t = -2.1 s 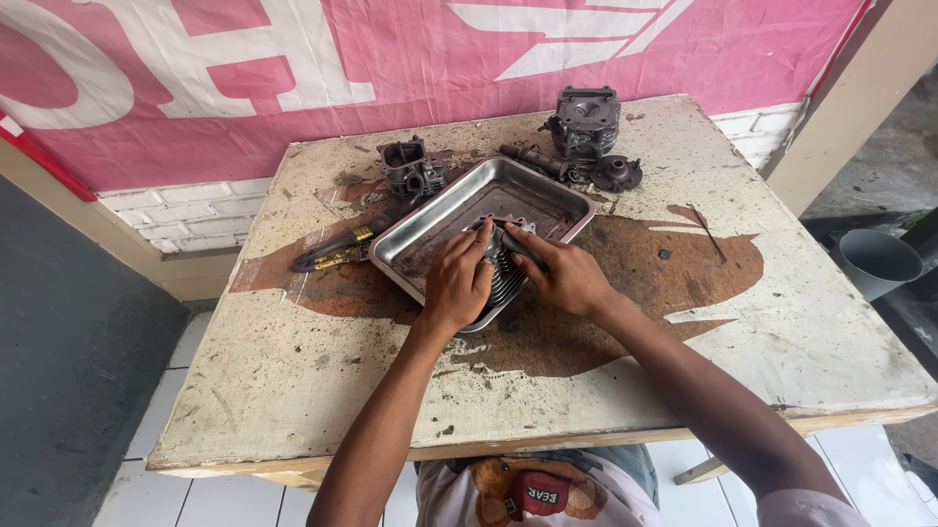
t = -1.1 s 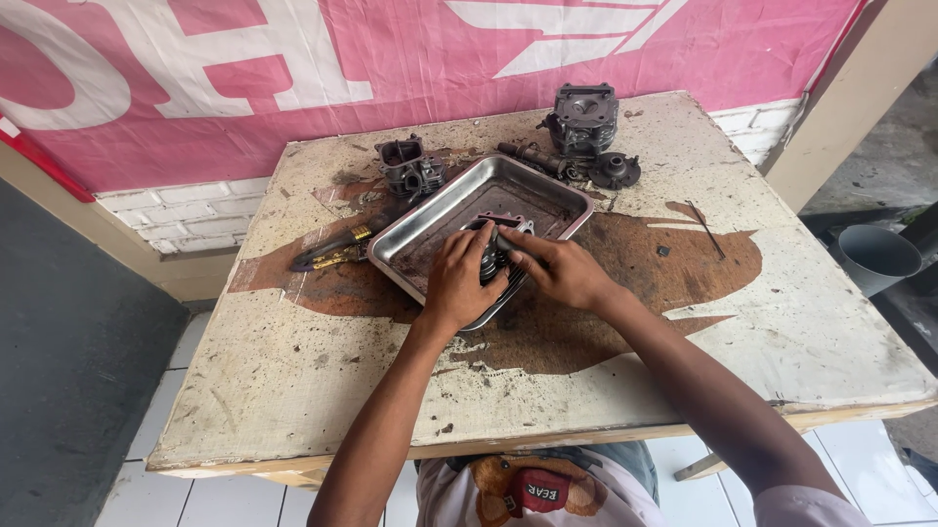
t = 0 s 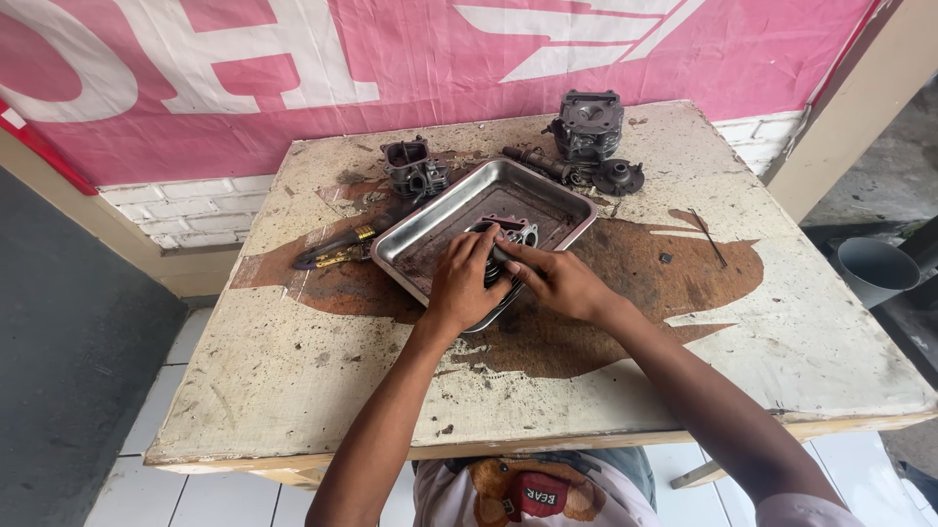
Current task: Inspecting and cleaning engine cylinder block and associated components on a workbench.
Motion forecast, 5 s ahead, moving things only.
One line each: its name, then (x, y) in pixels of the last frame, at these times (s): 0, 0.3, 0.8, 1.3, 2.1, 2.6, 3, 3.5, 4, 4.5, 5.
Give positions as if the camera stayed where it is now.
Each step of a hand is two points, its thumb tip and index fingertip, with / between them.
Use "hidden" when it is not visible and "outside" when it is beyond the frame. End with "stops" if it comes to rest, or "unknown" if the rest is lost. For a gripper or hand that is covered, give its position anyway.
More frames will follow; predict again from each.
flat metal scraper blade: (513, 261) (520, 247) (514, 254) (511, 253) (514, 253) (508, 257) (512, 256) (516, 257) (527, 247) stops
right hand: (514, 271)/(499, 243) (522, 257)/(509, 234) (515, 266)/(505, 242) (514, 267)/(501, 241) (518, 265)/(503, 230) (513, 269)/(498, 239) (512, 270)/(501, 235) (514, 268)/(524, 253) (523, 256)/(532, 250) (524, 255)/(548, 260) (519, 254)/(540, 274)

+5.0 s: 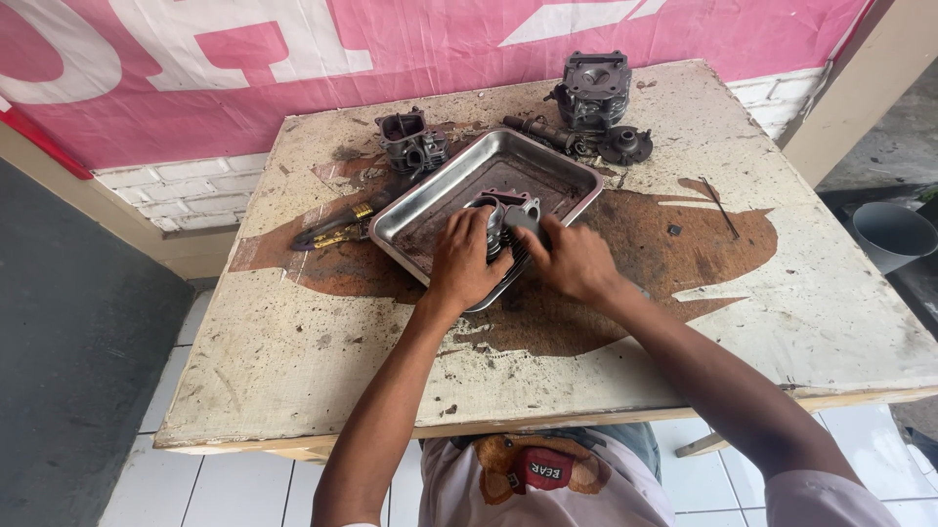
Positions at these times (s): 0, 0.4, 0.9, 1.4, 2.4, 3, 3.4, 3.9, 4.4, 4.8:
right hand: (520, 231)/(542, 250) (522, 227)/(543, 246) (513, 238)/(535, 253) (506, 248)/(530, 256) (520, 227)/(545, 237) (517, 232)/(538, 252) (517, 232)/(538, 261) (513, 233)/(535, 261) (523, 224)/(546, 250) (520, 226)/(547, 252)

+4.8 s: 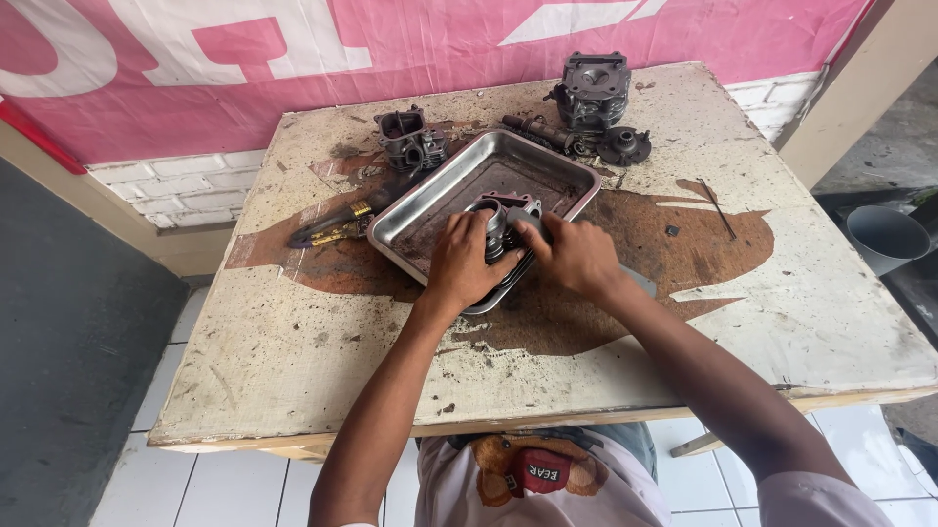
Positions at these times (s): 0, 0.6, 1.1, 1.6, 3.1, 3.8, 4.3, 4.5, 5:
right hand: (522, 225)/(548, 252) (513, 232)/(540, 261) (516, 231)/(541, 255) (517, 229)/(543, 253) (514, 234)/(533, 246) (514, 242)/(531, 243) (521, 228)/(537, 244) (517, 236)/(536, 248) (510, 245)/(530, 246)

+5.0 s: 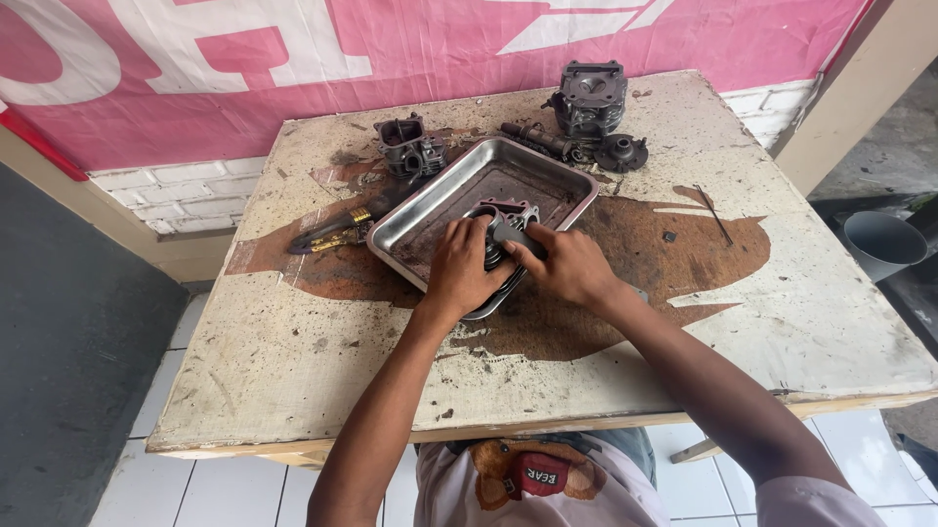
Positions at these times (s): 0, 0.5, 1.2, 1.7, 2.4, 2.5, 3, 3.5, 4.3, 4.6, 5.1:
right hand: (508, 251)/(528, 252) (518, 240)/(535, 235) (519, 238)/(517, 212) (518, 240)/(511, 217) stops

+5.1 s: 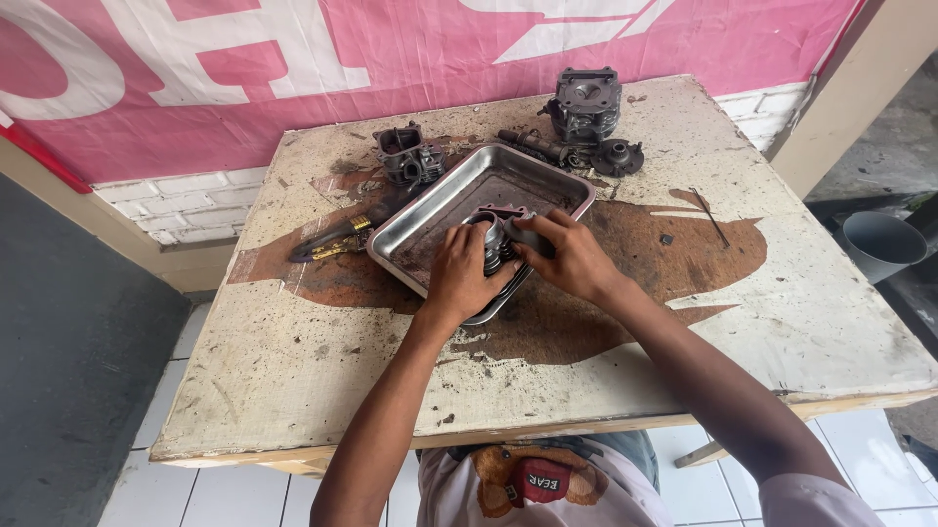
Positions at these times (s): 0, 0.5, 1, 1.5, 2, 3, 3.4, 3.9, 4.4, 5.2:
finned engine cylinder block: (494, 244) (494, 244) (493, 243) (491, 238) (493, 224) (485, 228) (481, 230) (477, 235) (482, 242) (496, 237)
flat metal scraper blade: (529, 239) (526, 242) (520, 251) (555, 222) (563, 215) (565, 209) (539, 240) (539, 226) (530, 234) (540, 255)
left hand: (511, 267)/(488, 228) (513, 268)/(490, 228) (510, 269)/(488, 229) (508, 262)/(485, 236) (509, 252)/(492, 239) (504, 254)/(491, 242) (502, 250)/(482, 238) (498, 250)/(476, 235) (503, 250)/(479, 232) (520, 229)/(490, 220)
right hand: (519, 251)/(515, 227) (516, 258)/(512, 234) (511, 264)/(505, 240) (536, 227)/(540, 200) (547, 220)/(552, 193) (549, 211)/(553, 184) (524, 248)/(518, 225) (528, 234)/(521, 208) (527, 238)/(518, 217) (531, 263)/(524, 221)

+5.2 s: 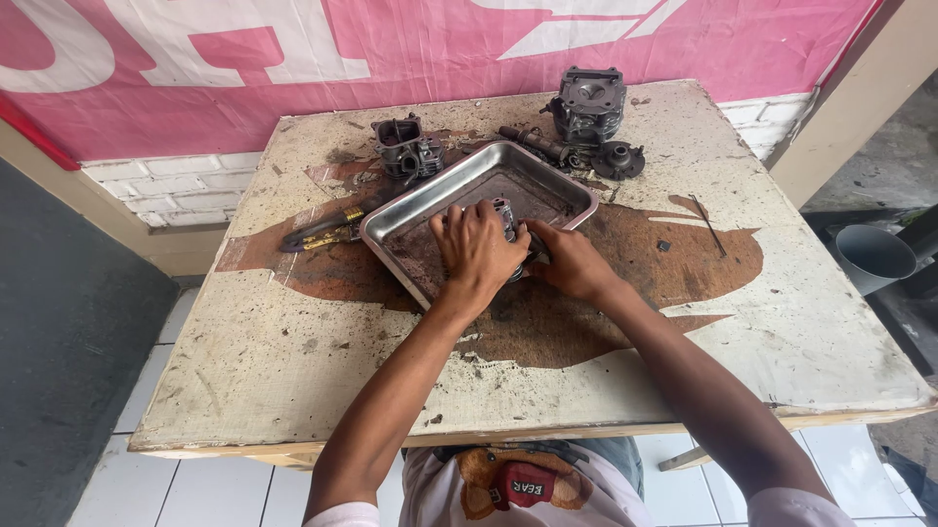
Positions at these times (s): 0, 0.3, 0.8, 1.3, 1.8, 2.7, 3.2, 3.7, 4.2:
flat metal scraper blade: (539, 255) (527, 244) (538, 245) (551, 238) (546, 243) (535, 228) (526, 229) (524, 241) (552, 230)
left hand: (519, 227)/(490, 217) (517, 217)/(486, 207) (522, 239)/(483, 210) (497, 249)/(471, 217) (514, 246)/(486, 214) (513, 245)/(488, 211) (513, 240)/(485, 212) (502, 246)/(484, 214) (504, 244)/(486, 217)
right hand: (530, 262)/(524, 219) (517, 267)/(516, 221) (533, 260)/(529, 223) (540, 255)/(539, 215) (536, 262)/(533, 228) (531, 217)/(517, 205) (517, 241)/(520, 219) (508, 245)/(497, 222) (523, 224)/(513, 211)

